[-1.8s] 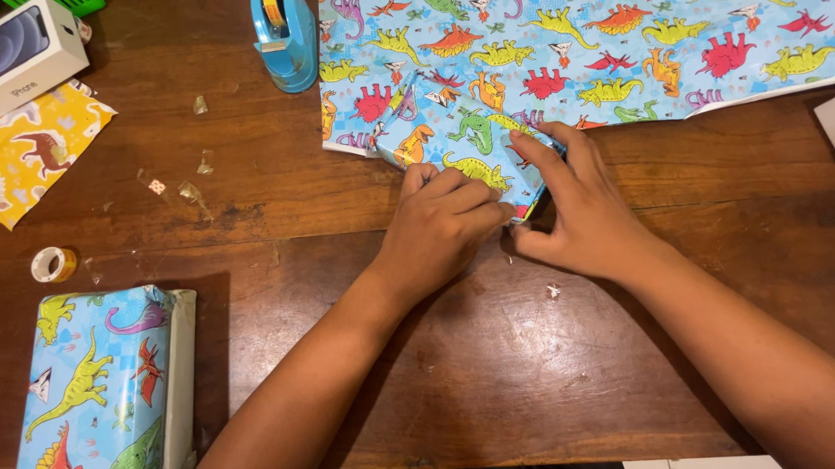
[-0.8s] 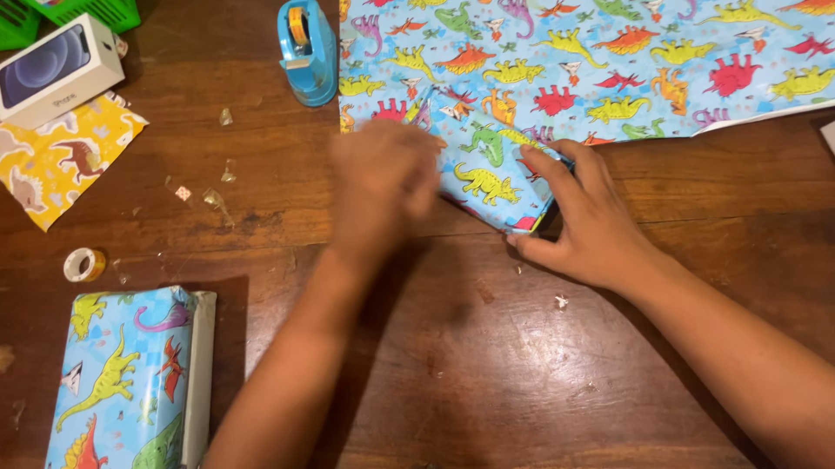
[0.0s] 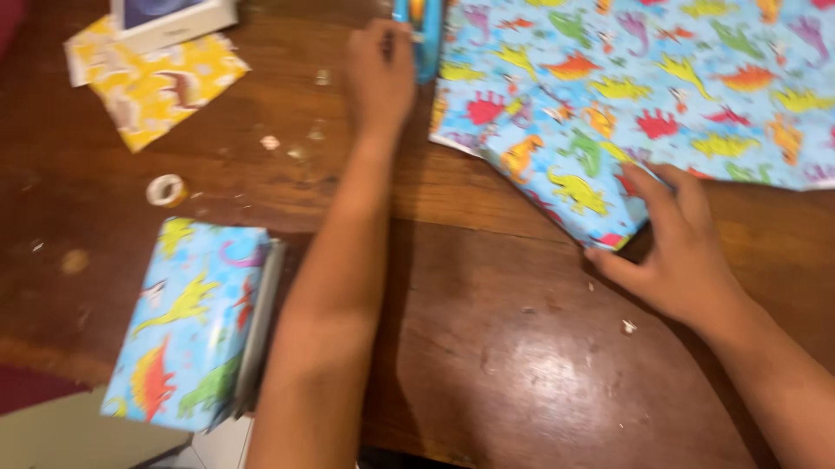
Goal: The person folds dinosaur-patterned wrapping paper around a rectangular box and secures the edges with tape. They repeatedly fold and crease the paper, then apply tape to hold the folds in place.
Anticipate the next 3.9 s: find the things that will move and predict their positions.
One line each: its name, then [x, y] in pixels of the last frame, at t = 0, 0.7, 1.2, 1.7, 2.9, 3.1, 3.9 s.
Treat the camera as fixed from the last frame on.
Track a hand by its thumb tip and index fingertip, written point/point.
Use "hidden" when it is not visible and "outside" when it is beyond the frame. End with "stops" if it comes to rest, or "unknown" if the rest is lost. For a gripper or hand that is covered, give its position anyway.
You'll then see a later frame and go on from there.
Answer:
left hand: [401, 29]/[400, 32] [408, 27]/[409, 26] [416, 27]/[420, 40] [412, 34]/[421, 50] [401, 49]/[405, 57] [407, 52]/[412, 59] [411, 70]/[418, 73]

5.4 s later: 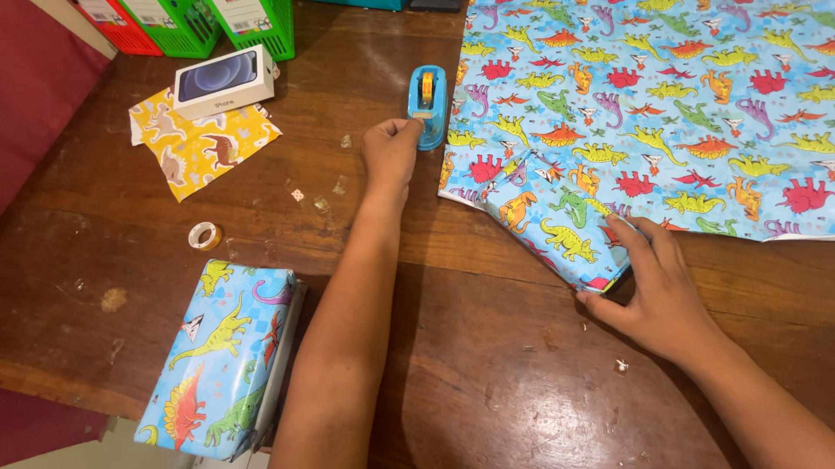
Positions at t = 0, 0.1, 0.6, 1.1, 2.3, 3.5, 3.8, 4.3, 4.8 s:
small box wrapped in blue dinosaur paper: [561, 221] [562, 221] [563, 223] [564, 221] [567, 221] [568, 203] stops
piece of clear tape: hidden hidden hidden hidden [439, 134] [600, 266] [602, 269] stops
left hand: [417, 121]/[421, 131] [417, 120]/[421, 130] [421, 124]/[425, 132] [423, 127]/[422, 139] [447, 147]/[445, 128] [593, 267]/[601, 260] [591, 272]/[604, 265] [586, 278]/[596, 268] [585, 279]/[599, 272]
right hand: [584, 300]/[613, 222] [584, 300]/[614, 224] [584, 302]/[613, 226] [587, 302]/[615, 225] [585, 302]/[609, 224] [600, 283]/[630, 238] [600, 281]/[628, 236] [612, 279]/[624, 240] [615, 276]/[623, 239]

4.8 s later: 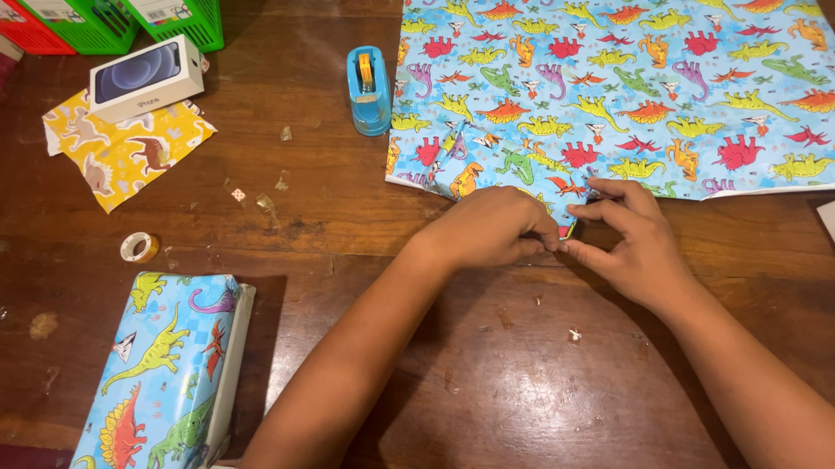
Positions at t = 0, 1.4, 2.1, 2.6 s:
left hand: [538, 252]/[550, 244] [546, 233]/[554, 219] stops

